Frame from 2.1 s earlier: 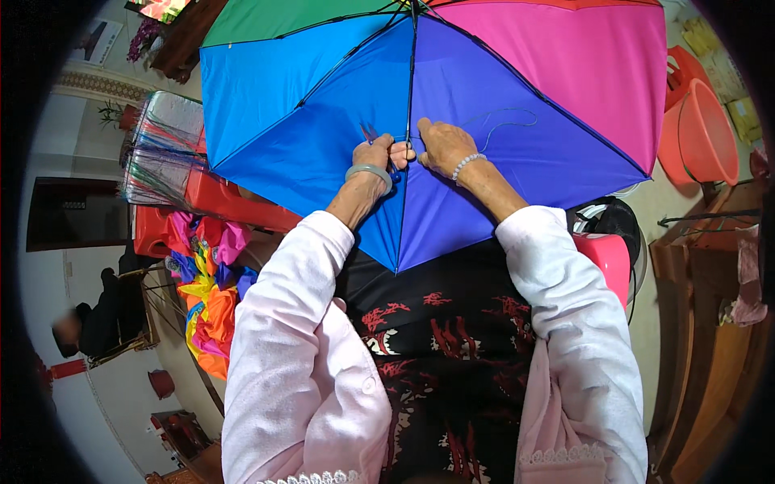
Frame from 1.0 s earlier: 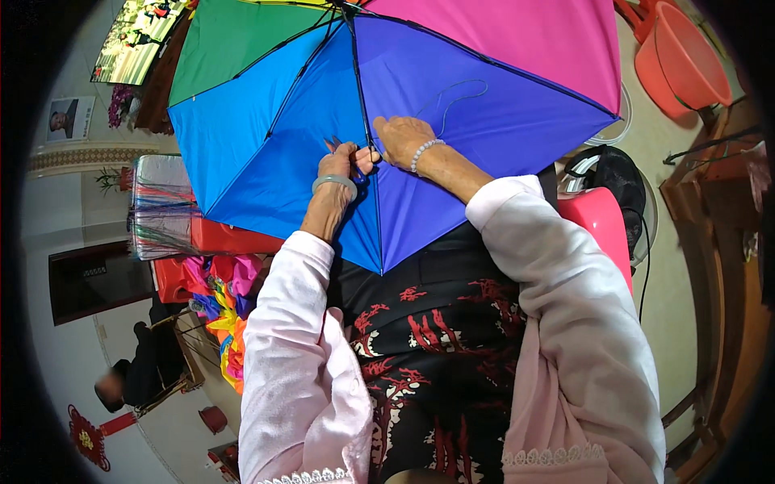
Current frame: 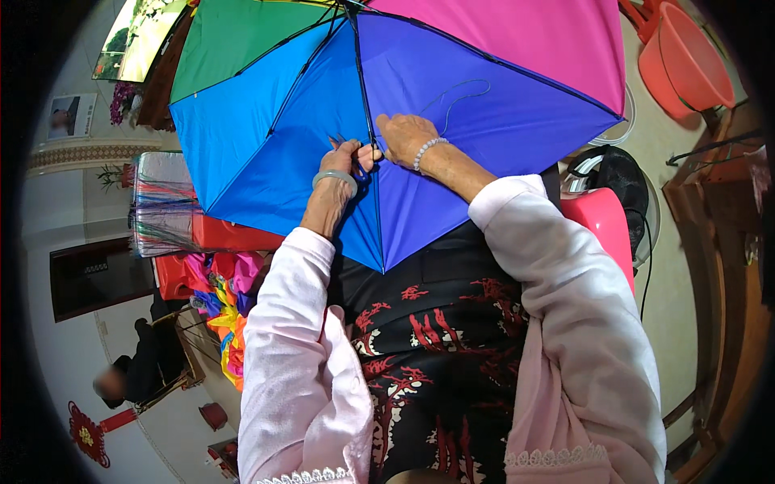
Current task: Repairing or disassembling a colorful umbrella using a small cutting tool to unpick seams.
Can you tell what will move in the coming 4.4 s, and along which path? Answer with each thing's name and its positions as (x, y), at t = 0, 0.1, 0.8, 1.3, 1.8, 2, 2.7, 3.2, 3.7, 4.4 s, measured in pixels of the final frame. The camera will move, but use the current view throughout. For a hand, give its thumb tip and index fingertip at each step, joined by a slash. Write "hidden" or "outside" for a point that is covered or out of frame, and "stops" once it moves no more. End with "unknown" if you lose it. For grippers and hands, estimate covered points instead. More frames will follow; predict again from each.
blue thread snips: (341, 150) (340, 149) (341, 146) (350, 143) (355, 141) (355, 141) (344, 148) (341, 146) (341, 145) (348, 139)
left hand: (350, 138)/(357, 142) (352, 140)/(359, 144) (355, 140)/(361, 144) (363, 135)/(370, 145) (368, 135)/(375, 148) (368, 135)/(375, 148) (357, 139)/(365, 143) (356, 138)/(361, 141) (353, 137)/(362, 142) (361, 134)/(369, 146)

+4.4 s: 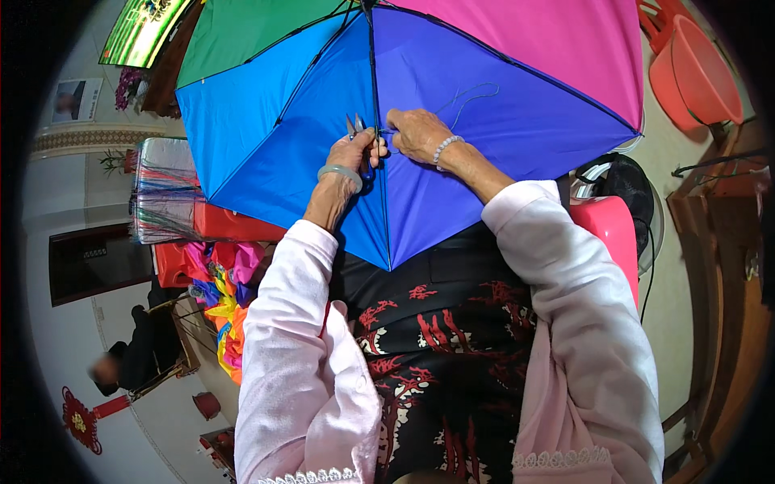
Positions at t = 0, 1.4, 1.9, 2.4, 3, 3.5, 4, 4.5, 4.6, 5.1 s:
rainbow umbrella: (397, 82) (390, 71) (377, 72) (384, 42) (372, 42) (369, 53) (384, 50) (369, 36) (365, 37) (357, 54)
blue thread snips: (357, 133) (366, 127) (336, 123) (359, 107) (319, 104) (334, 108) (359, 101) (319, 106) (314, 107) (319, 113)
needle with thread: (385, 129) hidden hidden hidden (353, 109) outside outside outside (372, 74) (353, 51)
left hand: (371, 128)/(378, 140) (384, 121)/(389, 133) (370, 127)/(362, 128) (358, 112)/(354, 107) (335, 98)/(339, 105) (345, 106)/(345, 116) (365, 110)/(354, 111) (343, 101)/(343, 107) (334, 100)/(337, 105) (333, 102)/(337, 109)

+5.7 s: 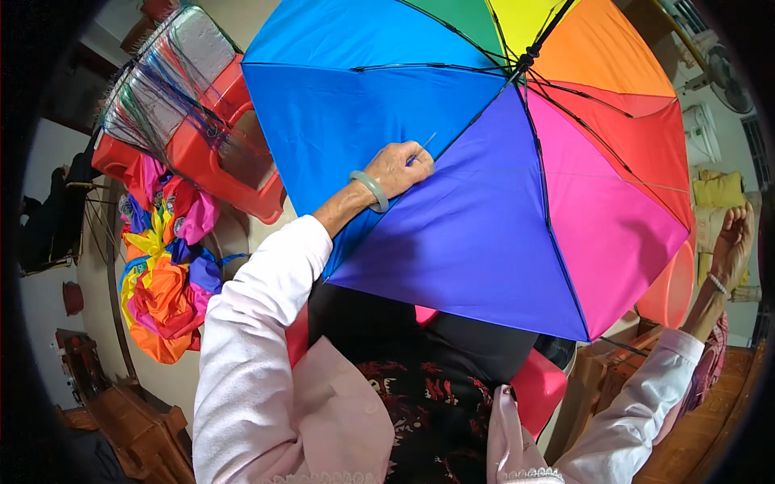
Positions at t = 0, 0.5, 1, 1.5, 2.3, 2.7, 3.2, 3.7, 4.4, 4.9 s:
rainbow umbrella: (482, 136) (480, 137) (479, 137) (471, 137) (501, 117) (495, 118) (482, 138) (489, 145) (468, 165) (467, 167)
blue thread snips: (415, 155) (426, 164) (414, 160) (418, 178) (392, 202) (369, 123) (446, 178) (459, 182) (415, 175) (411, 171)
needle with thread: (724, 211) (733, 236) (459, 178) (435, 172) (744, 216) hidden hidden hidden (464, 162) (436, 179)
left hand: (428, 166)/(422, 168) (428, 170)/(426, 166) (405, 171)/(401, 160) (396, 180)/(395, 176) (379, 210)/(371, 199) (358, 126)/(350, 124) (435, 192)/(423, 184) (441, 191)/(432, 182) (431, 187)/(430, 192) (424, 184)/(427, 190)
right hand: (745, 213)/(742, 201) (747, 251)/(746, 239) (468, 182)/(470, 174) (440, 177)/(444, 178) (753, 218)/(751, 215) (690, 249)/(687, 249) (636, 257)/(634, 260) (680, 227)/(678, 230) (465, 176)/(467, 173) (445, 197)/(443, 194)

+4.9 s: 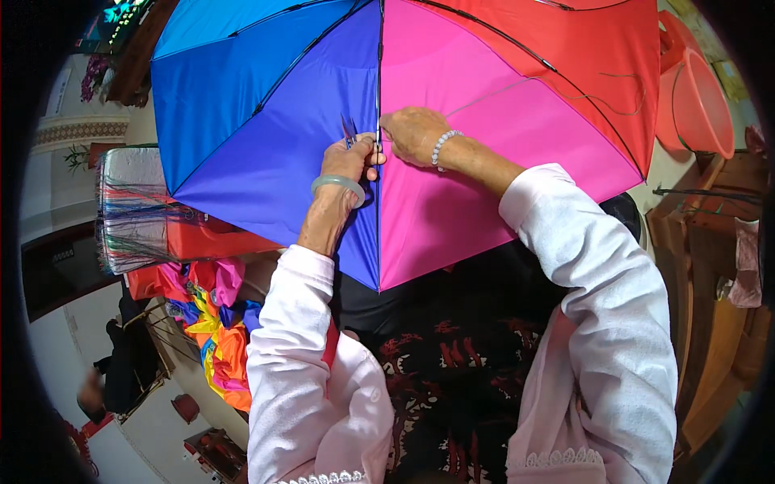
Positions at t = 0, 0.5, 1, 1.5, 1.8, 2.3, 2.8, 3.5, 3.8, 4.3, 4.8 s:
needle with thread: (380, 126) (382, 127) (388, 130) (380, 127) (376, 127) (438, 46) (666, 51) (393, 128) (387, 127) (390, 119) (397, 134)
left hand: (370, 139)/(378, 141) (376, 137)/(383, 145) (358, 137)/(369, 142) (357, 136)/(364, 142) (363, 137)/(369, 144) (370, 141)/(366, 147) (386, 131)/(384, 139) (373, 135)/(380, 134) (375, 133)/(381, 137) (368, 130)/(376, 138) (360, 134)/(369, 140)
right hand: (399, 137)/(398, 135) (388, 131)/(394, 133) (399, 135)/(399, 131) (395, 142)/(393, 143) (388, 138)/(388, 138) (445, 27)/(441, 38) unknown

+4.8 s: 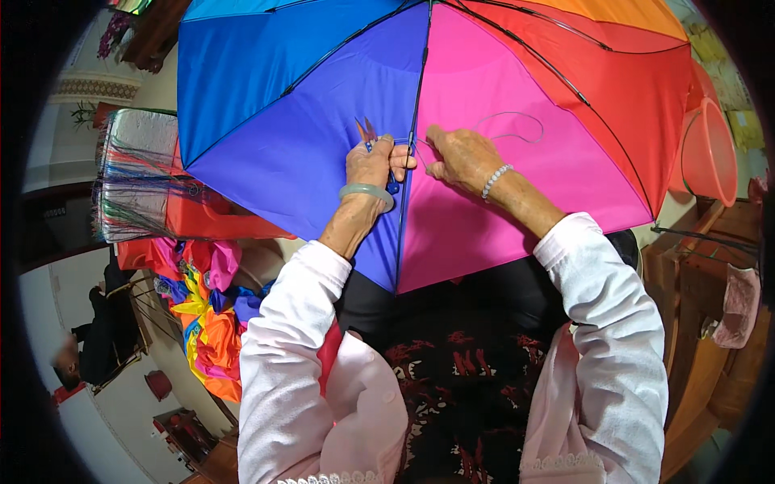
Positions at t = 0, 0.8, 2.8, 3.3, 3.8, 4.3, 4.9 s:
rainbow umbrella: (430, 99) (429, 98) (435, 65) (428, 54) (426, 62) (436, 63) (424, 58)
blue thread snips: (371, 143) (385, 140) (393, 125) (348, 104) (369, 108) (402, 103) (364, 101)
needle with thread: (425, 142) (424, 142) hidden (391, 124) (511, 32) (650, 61) (613, 17)
left hand: (387, 135)/(394, 142) (406, 134)/(414, 145) (395, 126)/(390, 119) (371, 102)/(375, 110) (380, 111)/(377, 120) (404, 118)/(393, 115) (393, 114)/(390, 119)

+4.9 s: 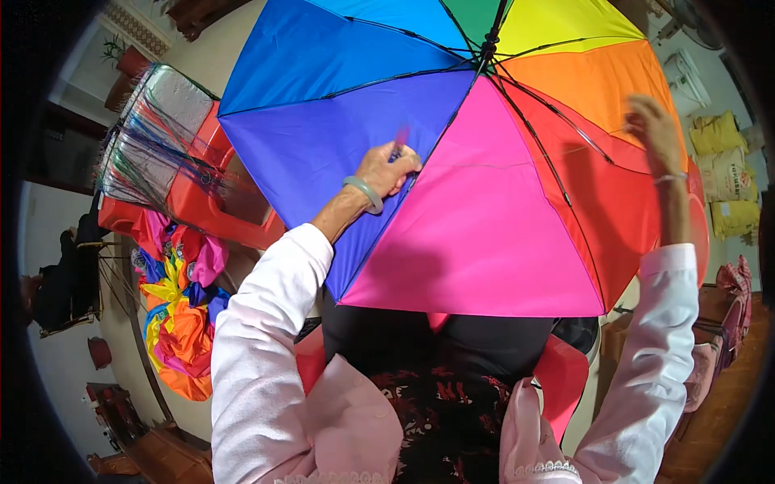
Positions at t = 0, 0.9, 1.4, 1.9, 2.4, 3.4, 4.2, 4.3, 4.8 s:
rainbow umbrella: (460, 127) (464, 133) (465, 138) (460, 143) (460, 141) (457, 145) (463, 143) (464, 142) (486, 123)
blue thread snips: (397, 149) (395, 151) (407, 165) (411, 166) (402, 179) (412, 190) (423, 185) (417, 187) (392, 210)
needle with thread: (626, 126) (629, 43) (682, 113) (688, 124) (428, 174) (431, 180) (431, 177) (427, 174) hidden
left hand: (419, 168)/(414, 172) (412, 161)/(405, 169) (422, 174)/(413, 178) (415, 177)/(410, 174) (395, 195)/(390, 177) (391, 190)/(391, 191) (400, 189)/(399, 191) (400, 190)/(400, 191) (385, 219)/(381, 207)
right hand: (637, 102)/(626, 102) (659, 29)/(641, 15) (702, 105)/(694, 94) (710, 122)/(703, 115) (435, 181)/(436, 176) stops

